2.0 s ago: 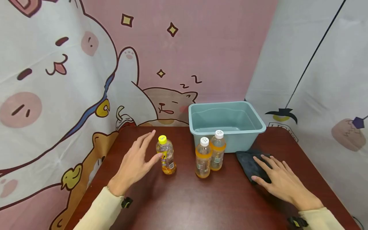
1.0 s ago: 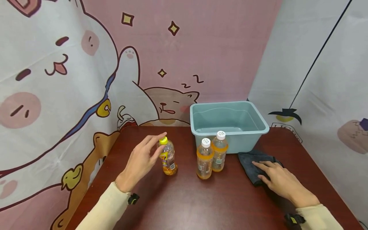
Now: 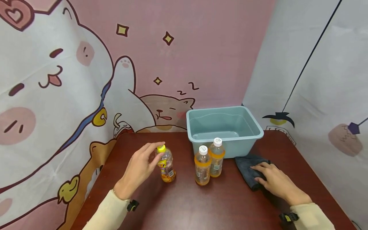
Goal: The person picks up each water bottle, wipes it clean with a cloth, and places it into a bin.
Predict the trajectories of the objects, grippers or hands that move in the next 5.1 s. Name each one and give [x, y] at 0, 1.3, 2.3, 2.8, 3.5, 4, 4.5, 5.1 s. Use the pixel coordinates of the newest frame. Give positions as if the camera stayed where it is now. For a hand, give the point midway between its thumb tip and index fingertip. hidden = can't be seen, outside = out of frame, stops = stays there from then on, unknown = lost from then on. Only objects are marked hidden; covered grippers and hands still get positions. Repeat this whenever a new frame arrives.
yellow-capped plastic bottle: [166, 164] [167, 166] [174, 171] [179, 176] [184, 183] [188, 186] stops
dark gray cloth with pink patch: [251, 171] [251, 171] [245, 176] [241, 184] [218, 187] [207, 189] [205, 190] [202, 189]
left hand: [167, 150] [170, 151] [177, 157] [183, 162] [189, 170] [194, 173] [195, 174] [195, 170]
right hand: [257, 175] [260, 169] [252, 174] [250, 183] [227, 185] [214, 184] [206, 182] [204, 177]

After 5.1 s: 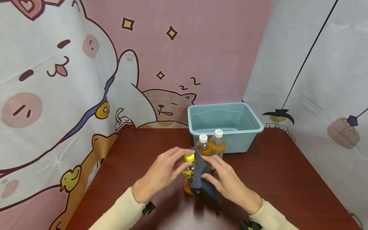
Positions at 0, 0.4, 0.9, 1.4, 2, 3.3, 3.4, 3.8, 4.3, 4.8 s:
yellow-capped plastic bottle: [189, 174] [188, 170] [187, 168] [187, 168] [186, 168] [183, 170] stops
dark gray cloth with pink patch: [203, 178] [201, 175] [200, 174] [200, 175] [198, 176] [201, 189] [201, 189] [199, 182] [197, 168] [196, 170]
left hand: [196, 160] [196, 156] [195, 154] [195, 155] [195, 155] [189, 156] stops
right hand: [205, 167] [203, 163] [202, 160] [202, 159] [201, 160] [198, 179] [197, 178] [197, 167] [197, 158] [194, 157]

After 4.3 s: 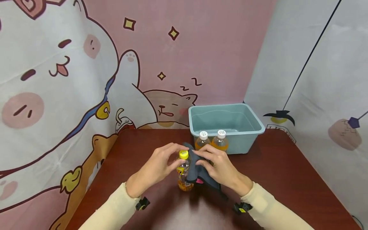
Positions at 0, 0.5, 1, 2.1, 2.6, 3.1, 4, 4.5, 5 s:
dark gray cloth with pink patch: [198, 169] [198, 171] [199, 173] [204, 189] [204, 190] [202, 188] [197, 169] stops
right hand: [198, 159] [196, 158] [196, 160] [198, 179] [199, 181] [196, 175] [196, 156] [194, 157] [195, 159]

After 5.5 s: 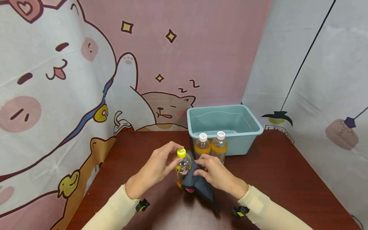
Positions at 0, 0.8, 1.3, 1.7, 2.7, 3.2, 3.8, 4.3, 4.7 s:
dark gray cloth with pink patch: [198, 183] [199, 189] [197, 187] [197, 180] [192, 173] [193, 173] [201, 173] [200, 172] [196, 173]
right hand: [197, 169] [197, 180] [196, 174] [196, 168] [192, 160] [195, 159] [205, 160] [202, 157] [194, 158]

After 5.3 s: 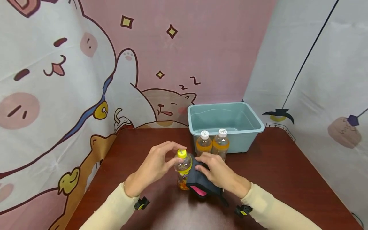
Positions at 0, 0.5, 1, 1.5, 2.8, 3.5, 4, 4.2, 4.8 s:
dark gray cloth with pink patch: [202, 181] [204, 189] [204, 189] [202, 181] [200, 172] [202, 180] [204, 189] [204, 190] [203, 184]
right hand: [198, 165] [197, 175] [197, 173] [198, 165] [196, 160] [199, 165] [198, 176] [197, 176] [198, 169]

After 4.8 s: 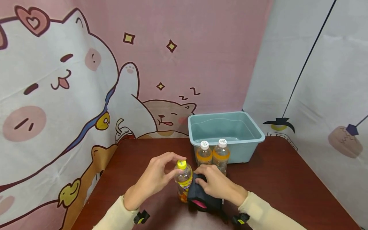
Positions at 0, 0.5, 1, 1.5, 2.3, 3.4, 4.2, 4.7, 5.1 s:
dark gray cloth with pink patch: [203, 194] [202, 183] [201, 180] [200, 181] [204, 200] [199, 179] [203, 177] [200, 180] [202, 182]
right hand: [198, 178] [198, 170] [196, 168] [197, 171] [199, 187] [194, 167] [202, 164] [196, 168] [198, 169]

